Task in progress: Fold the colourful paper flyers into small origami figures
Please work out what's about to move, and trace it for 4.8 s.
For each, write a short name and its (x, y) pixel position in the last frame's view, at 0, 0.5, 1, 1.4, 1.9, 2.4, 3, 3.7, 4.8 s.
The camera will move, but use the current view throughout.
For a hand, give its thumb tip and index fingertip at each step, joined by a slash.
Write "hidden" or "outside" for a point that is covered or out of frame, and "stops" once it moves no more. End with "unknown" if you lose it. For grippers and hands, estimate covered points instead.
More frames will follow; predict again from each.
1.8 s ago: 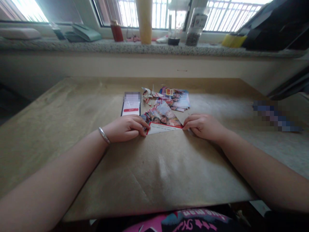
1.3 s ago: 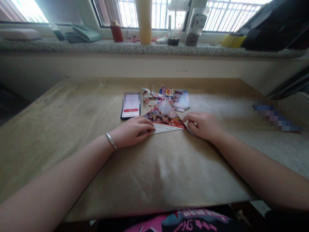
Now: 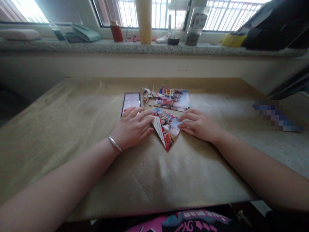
colourful square paper flyer with folds: (167, 127) (163, 127) (165, 126) (164, 124) (166, 124) (171, 123) (175, 123) (177, 121) (175, 121)
left hand: (152, 129)/(155, 120) (155, 135)/(159, 130) (153, 137)/(160, 133) (150, 131)/(156, 133) (150, 128)/(155, 133) (155, 135)/(161, 131) (155, 140)/(163, 130) (156, 140)/(165, 131) (158, 141)/(166, 131)
right hand: (182, 128)/(179, 129) (177, 136)/(173, 135) (178, 140)/(168, 131) (177, 137)/(172, 135) (178, 138)/(174, 139) (184, 135)/(182, 136) (184, 126)/(186, 126) (185, 121)/(186, 122) (170, 125)/(171, 125)

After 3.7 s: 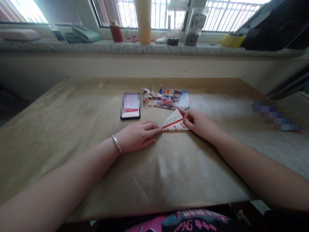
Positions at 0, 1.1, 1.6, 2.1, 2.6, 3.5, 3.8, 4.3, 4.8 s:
left hand: (156, 140)/(164, 131) (157, 141)/(165, 130) (157, 138)/(165, 130) (156, 138)/(163, 129) (156, 138)/(163, 130) (155, 136)/(160, 132) (154, 136)/(160, 132) (152, 135)/(158, 133) (148, 134)/(156, 135)
right hand: (184, 121)/(185, 122) (169, 125)/(170, 125) (170, 124)/(172, 125) (167, 123)/(171, 124) (164, 127)/(167, 127) stops

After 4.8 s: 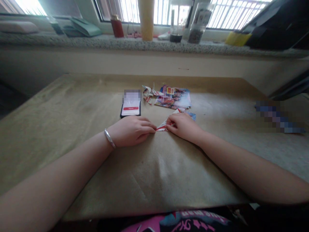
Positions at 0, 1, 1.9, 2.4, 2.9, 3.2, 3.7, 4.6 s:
left hand: (149, 133)/(157, 134) (154, 135)/(160, 130) (151, 132)/(158, 129) (151, 132)/(157, 130) (154, 133)/(159, 130) (152, 133)/(159, 131) (154, 134)/(163, 130) (152, 132)/(159, 131)
right hand: (166, 126)/(168, 127) (166, 125)/(166, 125) (163, 130)/(158, 130) (164, 130)/(160, 129) (169, 131)/(164, 130) (169, 130)/(163, 129) (172, 129)/(166, 128) (184, 125)/(174, 127)

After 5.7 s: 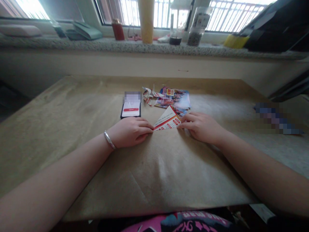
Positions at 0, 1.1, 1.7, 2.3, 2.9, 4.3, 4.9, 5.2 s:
left hand: (148, 134)/(154, 134) (148, 135)/(153, 136) (148, 135)/(151, 136) (151, 136)/(159, 135) (152, 133)/(158, 132) (158, 137)/(168, 133) (154, 130)/(157, 130) (149, 126)/(159, 126)
right hand: (189, 128)/(178, 128) (196, 125)/(187, 128) (196, 123)/(190, 127) (183, 120)/(182, 119) (183, 120)/(180, 117) (177, 125)/(172, 117) (177, 125)/(170, 117) (176, 126)/(169, 122)

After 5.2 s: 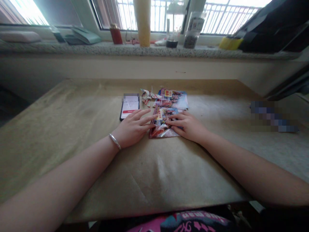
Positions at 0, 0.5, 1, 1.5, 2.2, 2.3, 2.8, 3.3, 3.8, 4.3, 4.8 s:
left hand: (147, 128)/(155, 127) (148, 130)/(156, 126) (150, 137)/(158, 129) (153, 140)/(160, 129) (148, 125)/(151, 119) (148, 124)/(151, 113) (148, 125)/(148, 120) (143, 124)/(146, 122) (143, 123)/(144, 124) (147, 130)/(150, 132) (150, 140)/(155, 137)
right hand: (172, 127)/(165, 124) (171, 138)/(167, 134) (175, 133)/(171, 134) (176, 132)/(171, 133) (176, 123)/(175, 126) (174, 123)/(172, 123) (171, 126)/(169, 118) (176, 127)/(171, 120) (178, 125)/(175, 125) (176, 131)/(175, 135) (174, 134)/(172, 136)

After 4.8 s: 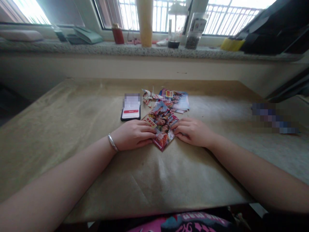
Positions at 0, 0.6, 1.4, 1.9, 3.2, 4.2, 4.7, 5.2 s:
left hand: (152, 141)/(157, 138) (155, 147)/(162, 137) (156, 140)/(162, 140) (156, 131)/(154, 136) (151, 128)/(147, 131) (154, 135)/(155, 132) (157, 135)/(158, 130) (158, 139)/(163, 129)
right hand: (177, 135)/(174, 137) (174, 134)/(172, 136) (176, 136)/(172, 139) (174, 137)/(171, 138) (171, 132)/(165, 131) (173, 130)/(166, 129) (173, 130)/(166, 129) (174, 129)/(170, 127)

